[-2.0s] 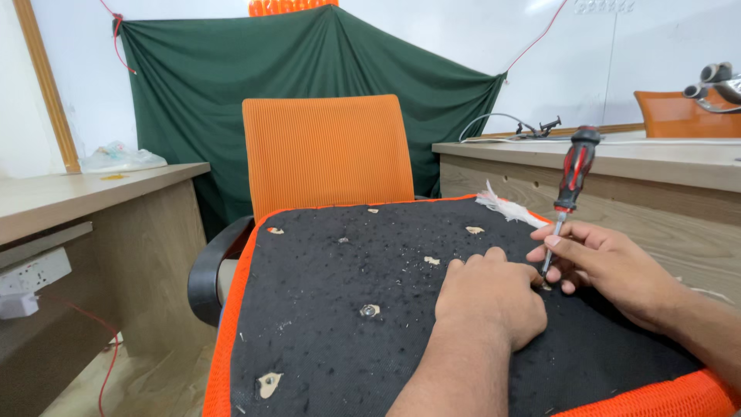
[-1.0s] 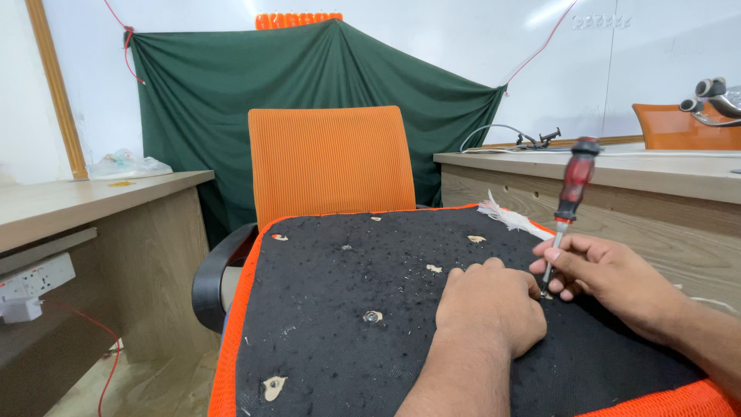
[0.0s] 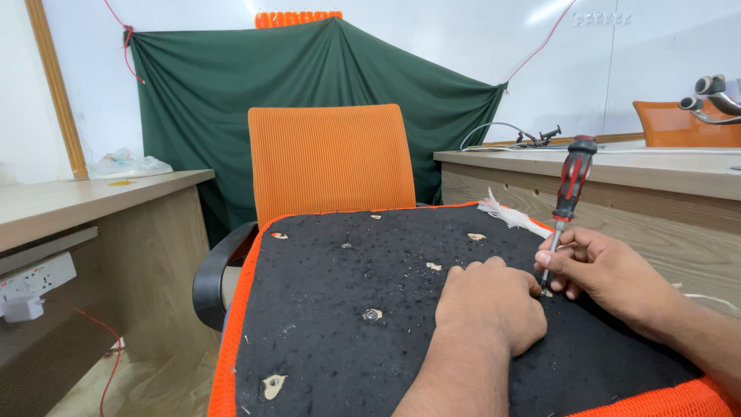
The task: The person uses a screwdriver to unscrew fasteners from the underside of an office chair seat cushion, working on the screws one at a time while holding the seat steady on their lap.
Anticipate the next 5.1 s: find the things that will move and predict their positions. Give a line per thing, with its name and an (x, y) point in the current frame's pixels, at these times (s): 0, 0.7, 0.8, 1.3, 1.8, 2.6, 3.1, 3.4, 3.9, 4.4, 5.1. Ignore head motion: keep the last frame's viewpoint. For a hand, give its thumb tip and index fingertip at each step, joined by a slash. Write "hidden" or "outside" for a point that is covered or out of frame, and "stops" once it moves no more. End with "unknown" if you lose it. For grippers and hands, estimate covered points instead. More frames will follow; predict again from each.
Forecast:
red and black screwdriver: (567, 200) (569, 201) (573, 201) (568, 200) (570, 200) (574, 194) (550, 197) (565, 194) (579, 199) (566, 200) (565, 203)
left hand: (527, 303)/(536, 296) (530, 305)/(534, 294) (528, 304)/(533, 296) (526, 306)/(530, 298) (526, 309)/(536, 294) (535, 275)/(524, 274) (535, 293)/(521, 290) (524, 299)/(533, 294) (529, 301)/(528, 296) (527, 306)/(532, 300) (531, 301)/(531, 291)
right hand: (541, 253)/(544, 258) (543, 255)/(552, 258) (546, 258)/(548, 260) (541, 253)/(553, 265) (534, 253)/(552, 271) (549, 234)/(533, 212) (557, 211)/(543, 188) (550, 209)/(550, 191) (577, 208)/(550, 208) (551, 236)/(531, 229) (543, 251)/(539, 258)

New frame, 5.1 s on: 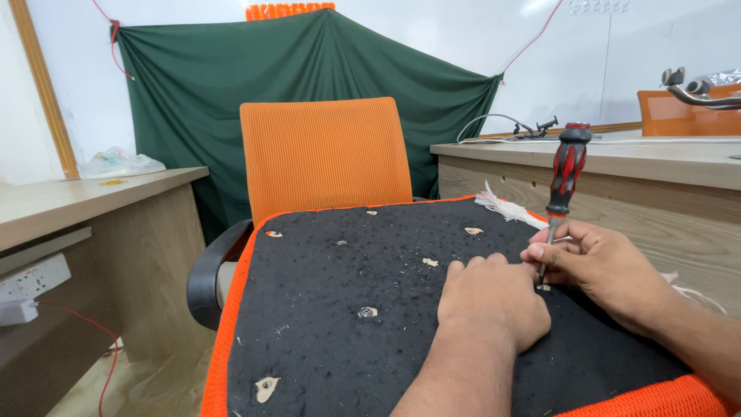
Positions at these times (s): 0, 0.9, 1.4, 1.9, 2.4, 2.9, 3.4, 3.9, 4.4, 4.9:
red and black screwdriver: (560, 195) (566, 189) (559, 185) (622, 210) (626, 274) (582, 250) (573, 294) (595, 247) (592, 250) (573, 269)
orange seat cushion with black underside: (417, 297) (417, 297) (417, 297) (417, 297) (422, 293) (423, 281) (428, 279) (433, 269) stops
left hand: (526, 296)/(526, 285) (531, 283)/(523, 280) (532, 289)/(519, 283) (511, 284)/(497, 278) (344, 261)/(344, 258) (348, 267)/(341, 260) (313, 255)/(283, 245) (298, 232)/(255, 218) (260, 219)/(205, 215) (248, 245)/(211, 243)
right hand: (538, 244)/(534, 251) (553, 205)/(542, 192) (561, 198)/(541, 199) (582, 224)/(571, 240) (571, 260)/(563, 253) (536, 243)/(537, 242) (552, 292)/(543, 282) (603, 245)/(591, 243) (600, 259)/(594, 253) (576, 273)/(570, 262)

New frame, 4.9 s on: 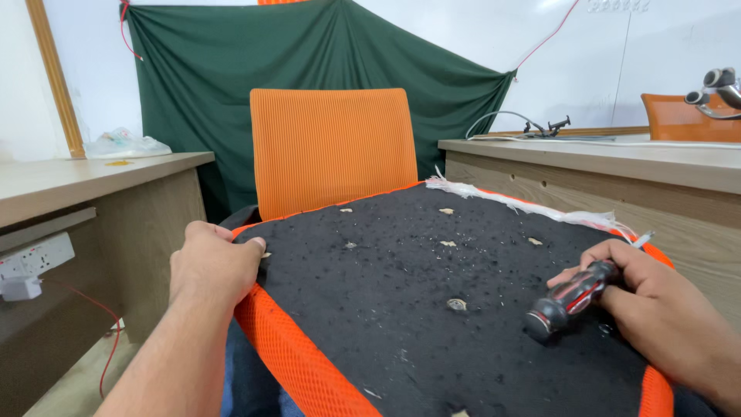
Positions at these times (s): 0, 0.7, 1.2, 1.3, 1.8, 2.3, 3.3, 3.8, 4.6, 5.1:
red and black screwdriver: (588, 284) (580, 262) (609, 259) (611, 254) (607, 267) (609, 252) (603, 319) (606, 317) (591, 205) (569, 202)
orange seat cushion with black underside: (440, 280) (441, 288) (439, 290) (443, 293) (447, 293) (466, 299) (456, 310) (454, 306) (459, 312) (459, 312)
left hand: (258, 246)/(220, 242) (250, 253)/(239, 284) (245, 270)/(241, 320) (241, 274)/(231, 341) (281, 266)/(241, 290) (316, 277)/(264, 299) (301, 282)/(265, 312) (293, 285)/(263, 270) (559, 332)/(523, 308) (557, 318)/(535, 318)
right hand: (591, 287)/(585, 277) (587, 270)/(583, 265) (607, 261)/(593, 246) (603, 252)/(596, 239) (611, 274)/(601, 267) (625, 268)/(627, 271) (612, 323)/(595, 301) (607, 319)/(611, 306) (566, 232)/(562, 269) (547, 227)/(525, 261)

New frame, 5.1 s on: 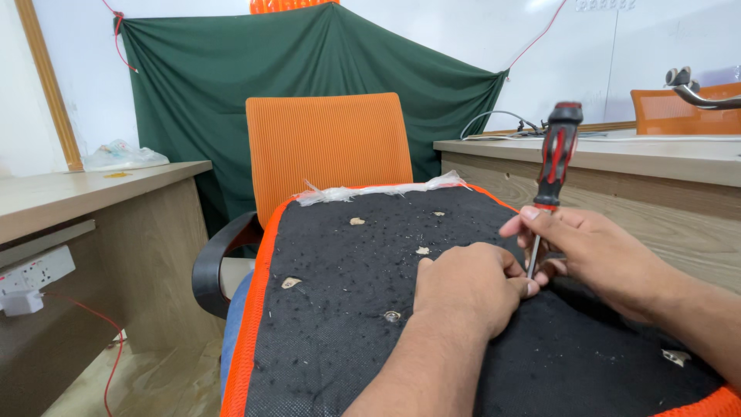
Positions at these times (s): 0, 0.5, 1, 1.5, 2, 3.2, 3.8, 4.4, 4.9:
red and black screwdriver: (550, 184) (549, 188) (533, 192) (518, 189) (529, 187) (533, 192) (536, 196) (537, 190) (552, 189)
left hand: (537, 293)/(517, 295) (531, 297)/(518, 300) (510, 288)/(505, 302) (515, 283)/(507, 302) (510, 283)/(506, 291) (517, 290)/(515, 299) stops
right hand: (529, 209)/(510, 242) (526, 234)/(504, 235) (534, 247)/(527, 252) (525, 242)/(515, 248) (531, 235)/(514, 240) (534, 249)/(520, 244) (539, 260)/(527, 254) (539, 252)/(526, 248) (538, 255)/(533, 252)

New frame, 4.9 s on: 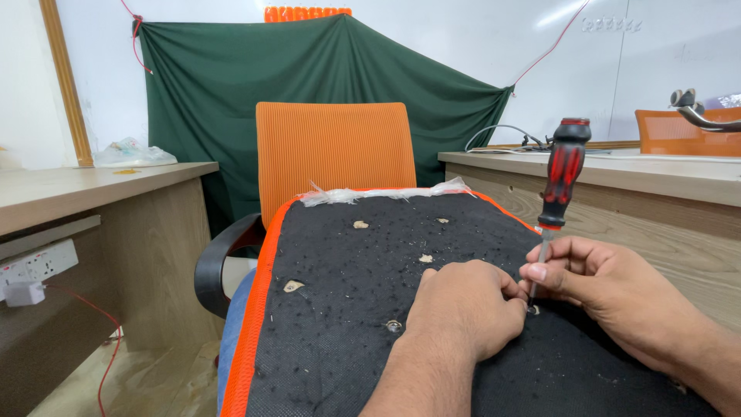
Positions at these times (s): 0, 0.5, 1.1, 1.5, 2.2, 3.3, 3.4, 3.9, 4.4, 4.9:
red and black screwdriver: (556, 203) (555, 202) (552, 202) (556, 203) (543, 205) (543, 208) (533, 207) (543, 207) (537, 203) (529, 205)
right hand: (540, 268)/(535, 265) (542, 263)/(528, 255) (549, 260)/(530, 249) (550, 263)/(528, 256) (537, 266)/(523, 257) (535, 271)/(532, 266) (529, 270)/(525, 268) (527, 268)/(521, 270) (530, 263)/(521, 273) (537, 261)/(524, 262)

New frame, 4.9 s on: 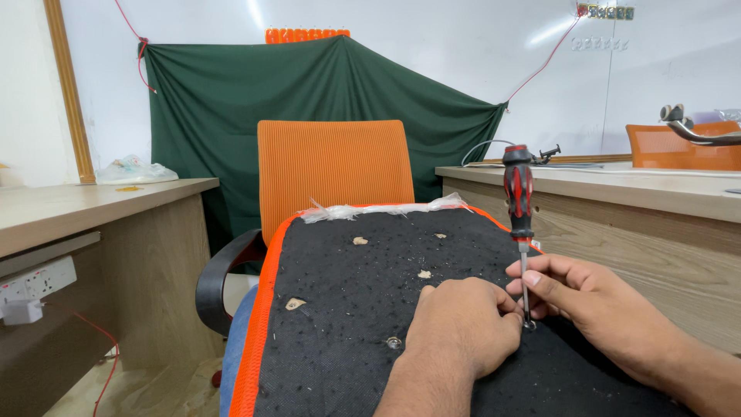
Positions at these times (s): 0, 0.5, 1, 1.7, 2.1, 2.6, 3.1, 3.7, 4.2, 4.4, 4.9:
red and black screwdriver: (521, 220) (539, 220) (536, 219) (550, 221) (542, 219) (541, 220) (547, 219) (541, 218) (551, 220) (548, 219) (556, 219)
right hand: (530, 275)/(518, 276) (534, 272)/(521, 272) (539, 273)/(529, 275) (542, 276)/(523, 268) (536, 280)/(525, 275) (535, 275)/(519, 273) (534, 272)/(519, 272) (527, 268)/(525, 276) (535, 270)/(532, 284) (538, 269)/(520, 270) (538, 279)/(520, 274)

